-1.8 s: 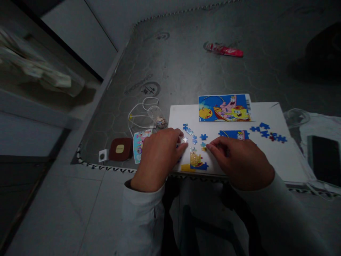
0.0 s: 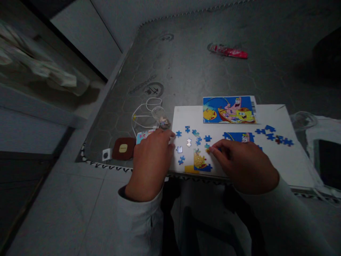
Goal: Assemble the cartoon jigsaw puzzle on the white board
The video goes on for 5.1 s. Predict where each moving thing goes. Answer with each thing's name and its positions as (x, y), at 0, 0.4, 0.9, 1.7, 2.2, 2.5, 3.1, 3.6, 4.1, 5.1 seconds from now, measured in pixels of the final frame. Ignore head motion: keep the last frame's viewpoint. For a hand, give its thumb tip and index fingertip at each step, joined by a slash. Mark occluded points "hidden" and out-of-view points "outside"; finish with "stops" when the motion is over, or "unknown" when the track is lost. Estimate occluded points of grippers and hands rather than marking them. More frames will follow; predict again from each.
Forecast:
glossy yellowish puzzle piece: (189, 143) (189, 143) (189, 143) (189, 143) (189, 143) (188, 143) (200, 146) (207, 158) stops
left hand: (170, 144)/(173, 138) (173, 151)/(174, 147) (173, 152)/(175, 147) (182, 147)/(182, 139) (186, 145)/(187, 145) (187, 146)/(189, 141) (199, 148)/(204, 143) (202, 166)/(200, 159) stops
right hand: (212, 147)/(212, 152) (211, 148)/(213, 152) (211, 148)/(212, 152) (220, 145)/(220, 149) (218, 145)/(219, 150) (218, 146)/(218, 150) (212, 149)/(211, 154) (213, 153)/(213, 158) (213, 154)/(213, 160) (217, 154)/(223, 160)

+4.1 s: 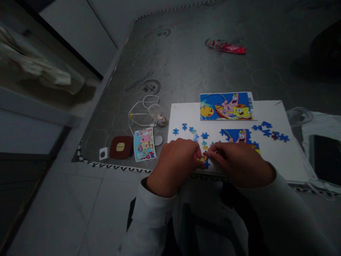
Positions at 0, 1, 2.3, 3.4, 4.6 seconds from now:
left hand: (199, 163)/(197, 158) (201, 164)/(198, 158) (188, 148)/(183, 151) (197, 158)/(192, 156) (195, 158)/(189, 155)
right hand: (210, 151)/(210, 157) (214, 151)/(220, 156) (208, 148)/(206, 142) (209, 145)/(208, 145) (202, 148)/(198, 144)

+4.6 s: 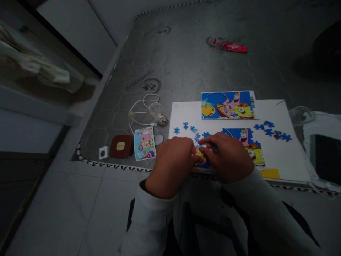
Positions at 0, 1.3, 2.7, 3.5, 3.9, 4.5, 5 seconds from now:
left hand: (196, 157)/(190, 154) (178, 142)/(174, 143) (197, 164)/(195, 145) (205, 162)/(203, 144) stops
right hand: (203, 148)/(199, 143) (214, 148)/(215, 149) (226, 143)/(226, 143) (224, 144)/(224, 145) stops

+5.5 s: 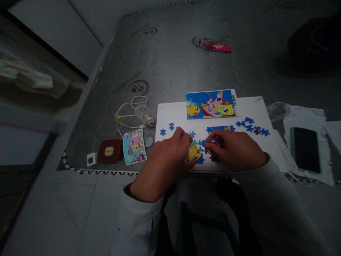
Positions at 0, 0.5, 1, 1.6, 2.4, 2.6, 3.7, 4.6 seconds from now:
left hand: (191, 159)/(188, 142) (190, 159)/(187, 142) (195, 163)/(195, 147) (196, 160)/(195, 145) (199, 158)/(197, 145) (201, 158)/(198, 145) (191, 140)/(188, 141) (193, 142)/(192, 142)

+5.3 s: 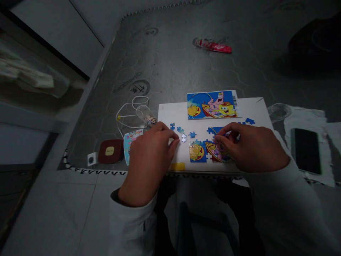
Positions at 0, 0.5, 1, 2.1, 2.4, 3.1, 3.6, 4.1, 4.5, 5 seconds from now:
blue puzzle piece with a thin line: (173, 127) (173, 127) (173, 127) (175, 127) (185, 126) (205, 130) (205, 131) (204, 131) (197, 128) (177, 138)
left hand: (175, 140)/(176, 140) (161, 143)/(163, 141) (160, 137)/(161, 134) (175, 130)/(175, 125) (183, 125)/(186, 121) (203, 128)/(205, 127) (203, 128)/(204, 127) (206, 134)/(205, 128) (198, 129)/(199, 127) (178, 143)/(176, 136)
right hand: (219, 137)/(221, 137) (221, 137)/(223, 138) (215, 139)/(216, 141) (222, 136)/(223, 137) (219, 137)/(220, 139) (217, 140)/(209, 134) stops

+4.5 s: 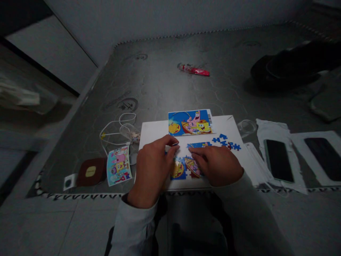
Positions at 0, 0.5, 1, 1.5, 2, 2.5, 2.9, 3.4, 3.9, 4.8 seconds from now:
blue puzzle piece with a thin line: (176, 145) (159, 155) (161, 156) (161, 156) (161, 156) (161, 156) (161, 156) (161, 156) hidden hidden
blue puzzle piece: (147, 165) (147, 165) (147, 165) (147, 165) (147, 165) hidden hidden hidden (169, 166) (170, 159)
left hand: (177, 147)/(177, 144) (159, 161)/(157, 154) (147, 151)/(146, 148) (145, 158)/(148, 157) (137, 167)/(135, 167) (148, 179)/(150, 172) (155, 173)/(158, 166) (151, 172)/(155, 167) (165, 162)/(168, 162) (169, 163)/(172, 159)
right hand: (195, 153)/(189, 150) (195, 151)/(190, 149) (194, 152)/(194, 149) (189, 153)/(189, 151) (188, 152)/(190, 151) (189, 152)/(190, 150) (196, 149)/(196, 147) (215, 141)/(215, 140) (200, 149)/(198, 147) (195, 153)/(197, 156)

